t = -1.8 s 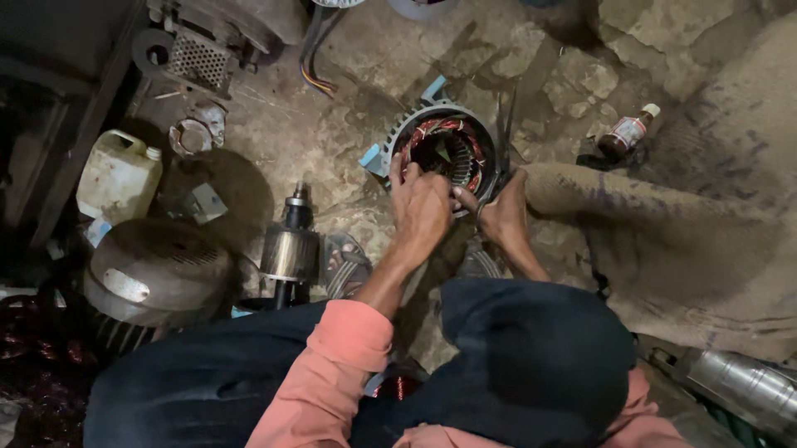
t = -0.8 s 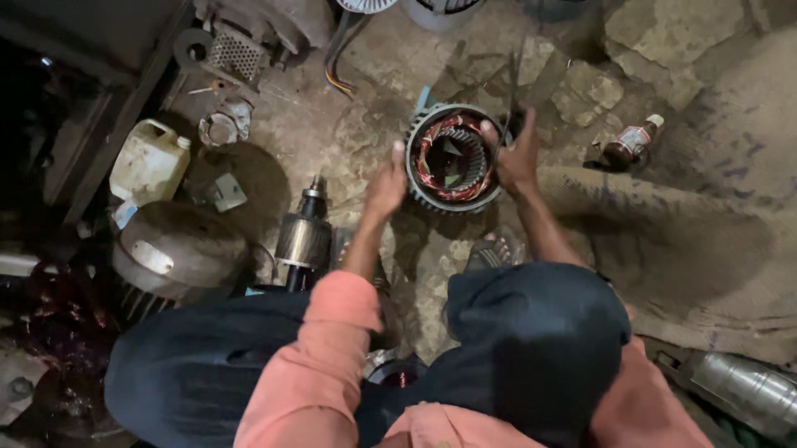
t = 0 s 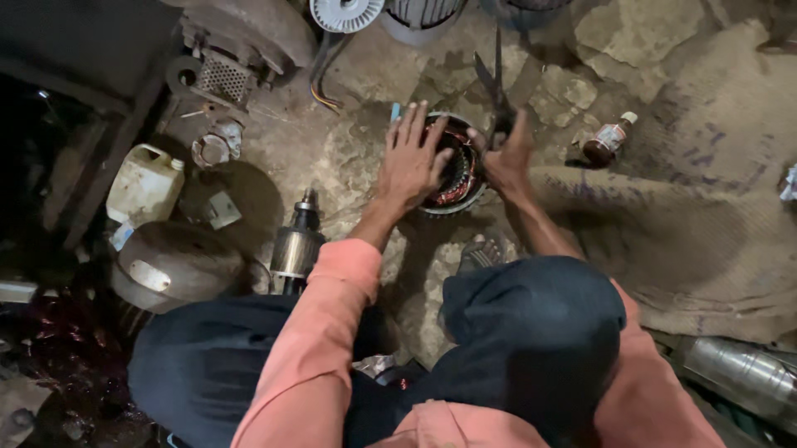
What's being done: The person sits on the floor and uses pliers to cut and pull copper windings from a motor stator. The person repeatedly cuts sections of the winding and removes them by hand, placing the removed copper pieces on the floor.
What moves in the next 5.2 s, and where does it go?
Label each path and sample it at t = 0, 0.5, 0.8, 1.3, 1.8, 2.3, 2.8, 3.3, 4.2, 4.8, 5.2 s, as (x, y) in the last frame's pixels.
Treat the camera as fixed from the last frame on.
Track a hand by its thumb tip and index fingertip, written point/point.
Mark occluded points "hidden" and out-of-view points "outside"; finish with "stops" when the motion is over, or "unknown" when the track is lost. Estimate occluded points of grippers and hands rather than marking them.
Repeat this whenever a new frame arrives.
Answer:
large metal scissors: (501, 100) (512, 159) (502, 165) (506, 183) (501, 181) (504, 190) (488, 208) (487, 206) (476, 209) (467, 212) (464, 214)
left hand: (450, 152)/(443, 112) (427, 187)/(436, 179) (429, 190)/(433, 187) (416, 196)/(430, 184) (419, 198)/(434, 178) (411, 182)/(421, 171) (405, 186)/(412, 173) (403, 196)/(408, 184) stops
right hand: (469, 128)/(505, 108) (500, 193)/(524, 155) (497, 205)/(518, 164) (521, 222)/(530, 178) (511, 220)/(521, 176) (527, 230)/(522, 181) (514, 236)/(498, 205) (507, 208)/(482, 206) (478, 217)/(489, 229) (450, 220)/(467, 232) (444, 220)/(469, 237)

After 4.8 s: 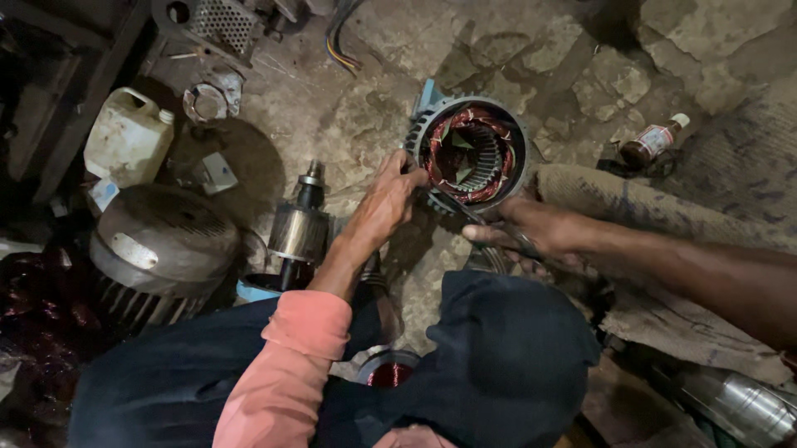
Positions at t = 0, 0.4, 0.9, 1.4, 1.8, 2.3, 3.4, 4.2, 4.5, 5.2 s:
motor stator with copper windings: (467, 154) (469, 155) (468, 155) (468, 147) (460, 134) (457, 134) (449, 145) (450, 148) (450, 140) (453, 138)
large metal scissors: (483, 224) (478, 225) (494, 216) (424, 197) (426, 173) (422, 173) (523, 114) (529, 41) (556, 138) (517, 183)
left hand: (410, 200)/(426, 182) (407, 198)/(425, 180) (417, 176)/(419, 167) (449, 184)/(420, 126) (440, 169)/(412, 97) (433, 140)/(419, 78) (433, 85)/(412, 51) (417, 148)/(387, 132) (485, 180)/(475, 159) (481, 174)/(494, 151)
right hand: (465, 233)/(479, 243) (457, 230)/(480, 249) (494, 236)/(507, 248) (468, 234)/(455, 185) (456, 206)/(449, 163) (450, 205)/(438, 163) (489, 138)/(531, 126) (497, 76)/(547, 33) (522, 169)/(569, 138) (494, 247)/(517, 207)

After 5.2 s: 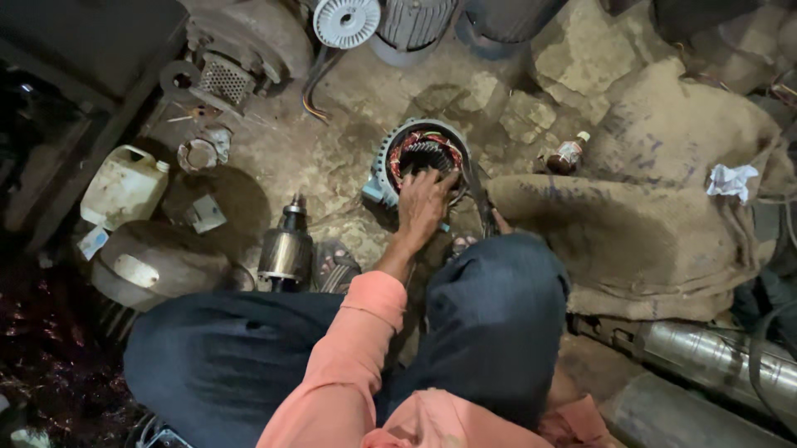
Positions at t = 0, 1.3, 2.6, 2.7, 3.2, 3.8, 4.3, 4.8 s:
motor stator with copper windings: (422, 163) (432, 177) (433, 180) (433, 179) (432, 176) stops
left hand: (450, 190)/(457, 169) (399, 185)/(371, 181) (416, 184)/(388, 166) (417, 185)/(387, 166) (415, 184)/(386, 167) (413, 183)/(384, 166) (409, 180)/(381, 164) (407, 180)/(379, 162)
right hand: (472, 258)/(484, 220) (485, 261)/(500, 206) (492, 254)/(502, 200) (497, 248)/(507, 200) (503, 242)/(507, 199) (491, 244)/(504, 206) (503, 226)/(495, 193) (499, 226)/(491, 192)

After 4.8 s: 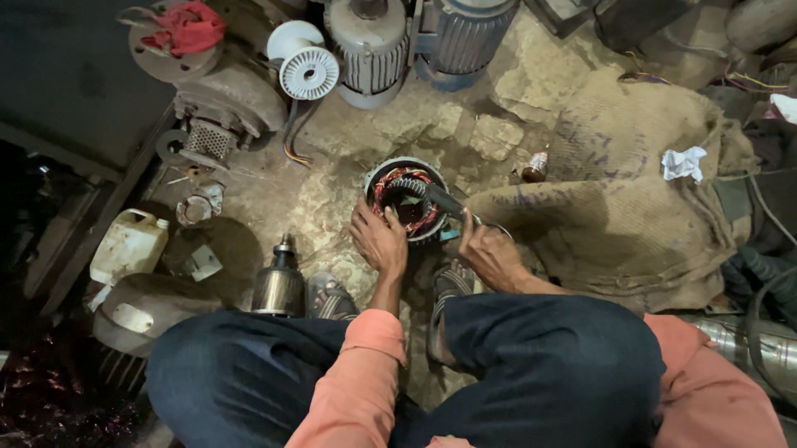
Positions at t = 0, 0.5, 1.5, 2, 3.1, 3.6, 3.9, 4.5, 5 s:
large metal scissors: (455, 208) (458, 203) (453, 182) (454, 185) (448, 175) (458, 198) (453, 198) (406, 244) (406, 253)
left hand: (388, 209)/(360, 196) (390, 207)/(361, 195) (363, 195)/(360, 195) (404, 200)/(380, 175) (376, 203)/(341, 200) (383, 187)/(356, 165) (397, 225)/(356, 179) (403, 234)/(367, 165) (406, 232)/(369, 164)
right hand: (482, 241)/(469, 210) (483, 230)/(476, 201) (443, 203)/(456, 186) (464, 219)/(466, 181) (435, 199)/(454, 177) (454, 227)/(470, 204) (474, 228)/(465, 194) (438, 240)/(416, 218) (436, 251)/(420, 229)

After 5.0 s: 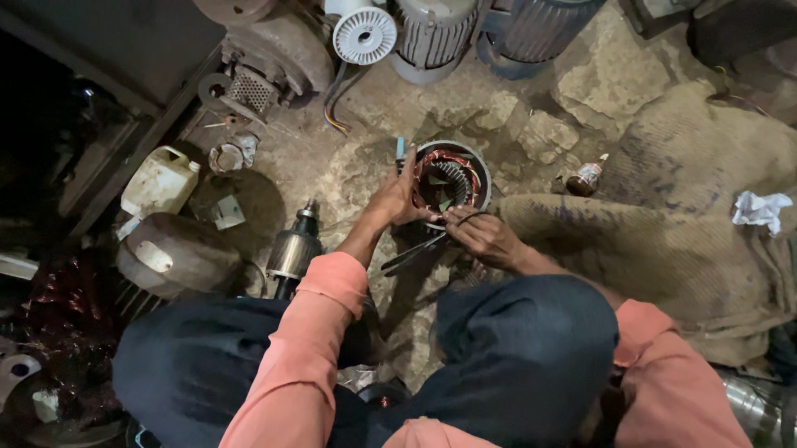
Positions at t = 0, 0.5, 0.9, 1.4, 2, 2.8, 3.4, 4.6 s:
large metal scissors: (431, 243) (429, 243) (430, 249) (430, 247) (445, 246) (505, 241) (508, 245) (487, 229)
left hand: (435, 222)/(410, 144) (433, 201)/(431, 202) (431, 206)/(427, 209) (443, 196)/(440, 198) (432, 206)/(431, 209) (443, 198)/(436, 202) (436, 218)/(439, 205) (410, 173)/(394, 165)
right hand: (462, 247)/(450, 222) (466, 244)/(448, 223) (465, 242)/(451, 228) (464, 240)/(452, 227) (482, 245)/(470, 228) (525, 281)/(523, 241) (524, 280)/(518, 243) (508, 234)/(503, 238)

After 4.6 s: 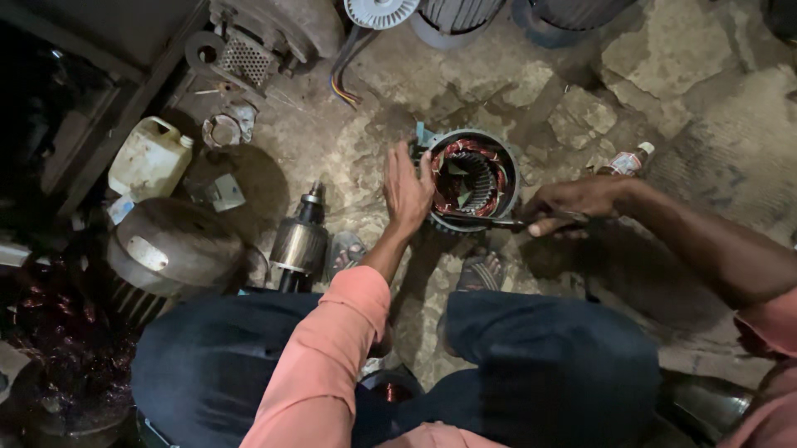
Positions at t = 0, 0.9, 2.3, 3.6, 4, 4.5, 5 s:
large metal scissors: (508, 223) (508, 224) (493, 236) (514, 184) (519, 202) (543, 167) (530, 143)
left hand: (427, 155)/(409, 143) (426, 154)/(411, 139) (429, 153)/(405, 138) (462, 187)/(458, 191) (459, 186)/(456, 191) (477, 182)/(465, 174) (425, 122)/(419, 117)
right hand: (533, 234)/(524, 230) (527, 233)/(520, 228) (479, 256)/(492, 250) (509, 225)/(523, 198) (505, 224)/(521, 201) (514, 194)/(538, 173) (494, 163)/(533, 151)

